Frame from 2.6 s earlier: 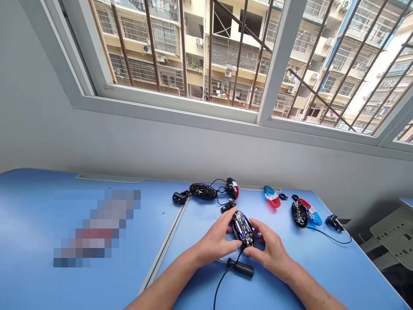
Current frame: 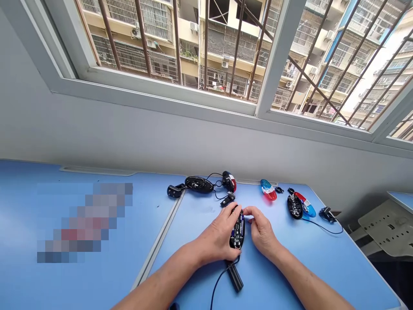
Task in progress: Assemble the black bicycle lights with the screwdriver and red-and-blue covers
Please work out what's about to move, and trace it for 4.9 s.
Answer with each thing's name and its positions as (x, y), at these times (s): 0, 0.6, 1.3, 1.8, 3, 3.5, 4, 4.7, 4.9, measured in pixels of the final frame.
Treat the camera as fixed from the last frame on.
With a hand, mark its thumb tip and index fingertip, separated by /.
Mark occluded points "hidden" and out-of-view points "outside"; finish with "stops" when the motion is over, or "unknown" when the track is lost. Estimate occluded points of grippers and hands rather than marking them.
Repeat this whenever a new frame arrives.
silver and blue battery: (241, 224) (237, 218) (243, 227) (249, 231) hidden hidden hidden hidden hidden
left hand: (236, 252)/(247, 209) (231, 242)/(242, 203) (235, 252)/(243, 207) (235, 251)/(240, 205) (238, 253)/(236, 207) (241, 260)/(240, 205) (236, 252)/(239, 205) stops
right hand: (252, 225)/(242, 216) (247, 229)/(245, 231) (246, 223)/(247, 221) (253, 236)/(252, 237) (268, 189)/(268, 190) (265, 191)/(265, 192) (239, 242)/(241, 216) (243, 242)/(238, 217) (243, 239)/(236, 219)

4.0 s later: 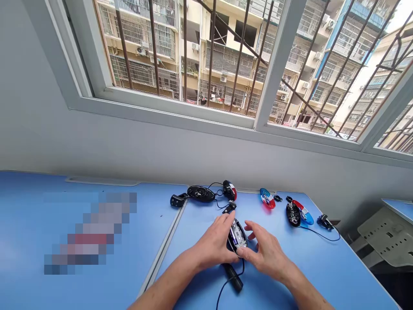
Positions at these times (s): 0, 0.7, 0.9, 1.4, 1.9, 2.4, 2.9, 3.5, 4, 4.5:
open black bicycle light base: (237, 236) (241, 237) (241, 237) (241, 238) (241, 240) (242, 242) (242, 242) (243, 243) (244, 244) (241, 238)
silver and blue battery: (234, 239) (237, 235) (238, 236) (239, 236) (240, 238) (241, 240) (243, 240) (243, 240) (244, 240) (239, 237)
left hand: (238, 260)/(240, 213) (242, 260)/(242, 212) (239, 260)/(241, 212) (241, 260)/(242, 212) (241, 260)/(244, 210) (243, 263)/(247, 210) (244, 264)/(246, 209) (244, 267)/(247, 209) (245, 266)/(248, 209) (243, 258)/(242, 206)
right hand: (241, 250)/(242, 224) (245, 250)/(239, 225) (245, 247)/(237, 227) (243, 246)/(236, 225) (251, 237)/(237, 223) (247, 231)/(235, 223) (247, 229)/(237, 227) (248, 228)/(238, 229) (249, 230)/(239, 232) (252, 234)/(236, 224)

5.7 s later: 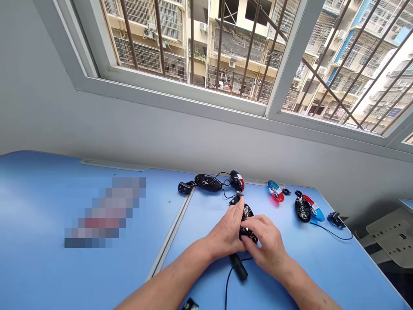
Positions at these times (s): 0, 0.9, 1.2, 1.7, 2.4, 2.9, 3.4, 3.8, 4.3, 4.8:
silver and blue battery: hidden (268, 211) (265, 210) (279, 185) hidden hidden hidden hidden hidden hidden
left hand: (247, 243)/(247, 196) (250, 255)/(249, 211) (248, 249)/(251, 211) (248, 247)/(251, 212) (247, 248)/(252, 214) (245, 244)/(251, 210) (239, 235)/(247, 217) (238, 232)/(244, 221) (239, 230)/(245, 215) (246, 220)/(250, 215)
right hand: (248, 235)/(239, 229) (267, 205)/(269, 204) (263, 210)/(264, 207) (280, 186)/(278, 185) (274, 187)/(274, 189) (264, 212)/(262, 207) (258, 241)/(251, 222) (259, 237)/(253, 216) (260, 232)/(255, 218) (261, 229)/(260, 211)

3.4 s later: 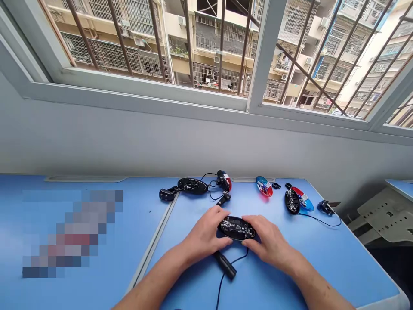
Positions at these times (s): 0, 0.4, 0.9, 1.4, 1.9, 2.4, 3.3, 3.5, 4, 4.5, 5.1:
open black bicycle light base: (237, 228) (236, 226) (235, 221) (233, 219) (225, 209) (228, 211) (232, 227) (233, 226) (236, 222) stops
black wired handlebar switch: outside outside outside outside outside outside (229, 254) (229, 254) (239, 241) (244, 228) (237, 230)
left hand: (226, 237)/(234, 218) (225, 234)/(231, 222) (226, 232)/(232, 216) (231, 222)/(237, 216) (226, 208)/(227, 206) (229, 211)/(228, 211) (235, 219)/(228, 232) (232, 220)/(230, 228) (222, 237)/(235, 218) (228, 227)/(236, 220) (226, 225)/(236, 212)
right hand: (246, 241)/(238, 222) (248, 236)/(240, 216) (248, 231)/(242, 218) (249, 228)/(245, 210) (219, 306)/(211, 271) (220, 302)/(194, 302) (245, 250)/(230, 243) (245, 250)/(231, 243) (246, 240)/(240, 232) (251, 230)/(247, 219) (243, 237)/(237, 220)

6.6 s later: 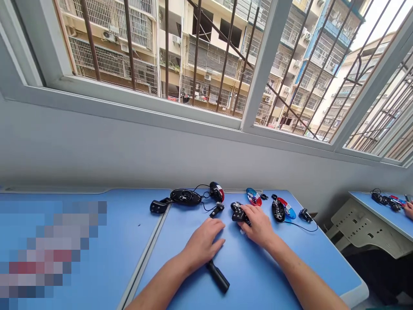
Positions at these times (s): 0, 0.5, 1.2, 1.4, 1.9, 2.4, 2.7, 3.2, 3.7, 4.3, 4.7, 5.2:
open black bicycle light base: (239, 211) (244, 216) (237, 232) (235, 230) (241, 217) (245, 217) (248, 217) (249, 221) (250, 221) (250, 220) (251, 223) (248, 226)
black wired handlebar switch: (238, 217) (247, 222) (235, 232) (236, 234) (241, 221) (238, 220) (240, 208) (246, 203) (249, 209) hidden hidden hidden
left hand: (222, 240)/(227, 234) (221, 240)/(227, 234) (227, 244)/(240, 220) (229, 239)/(240, 224) (231, 220)/(233, 207) (236, 226)/(240, 210) (240, 215)/(241, 202) (250, 201)/(244, 206) (252, 209)/(247, 213) (238, 232)/(250, 212) (243, 230)/(250, 222) (240, 234)/(247, 227)
right hand: (242, 223)/(239, 209) (249, 218)/(248, 215) (237, 237)/(233, 224) (238, 247)/(236, 219) (245, 226)/(248, 221) (248, 226)/(251, 224) (250, 225)/(251, 224) (250, 231)/(250, 224) (251, 229)/(250, 225) (250, 228)/(251, 225) (250, 230)/(250, 226) (259, 226)/(257, 214)

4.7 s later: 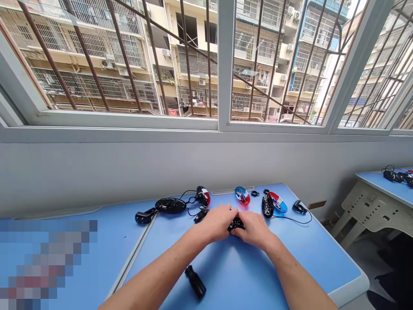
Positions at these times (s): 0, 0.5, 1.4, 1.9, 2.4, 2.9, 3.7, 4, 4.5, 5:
open black bicycle light base: (236, 223) (232, 227) (239, 200) (242, 198) (239, 195) (237, 194) (233, 196) stops
black wired handlebar switch: (201, 214) (201, 214) (201, 214) (201, 214) (201, 214) (201, 214) (201, 214) (199, 219) (208, 226) (191, 238)
left hand: (226, 232)/(234, 222) (223, 237)/(232, 228) (228, 203)/(237, 200) (231, 198)/(240, 196) (230, 202)/(239, 193) (222, 196)/(238, 183) (176, 228)/(185, 222) (172, 232)/(182, 228) (185, 237)/(192, 232) (195, 244)/(203, 232)
right hand: (234, 231)/(236, 226) (242, 226)/(242, 213) (246, 200)/(248, 197) (249, 201)/(250, 196) (241, 198)/(242, 197) (238, 200)/(239, 197) (212, 220)/(204, 208) (208, 221)/(198, 213) (207, 226)/(213, 220) (191, 243)/(200, 231)

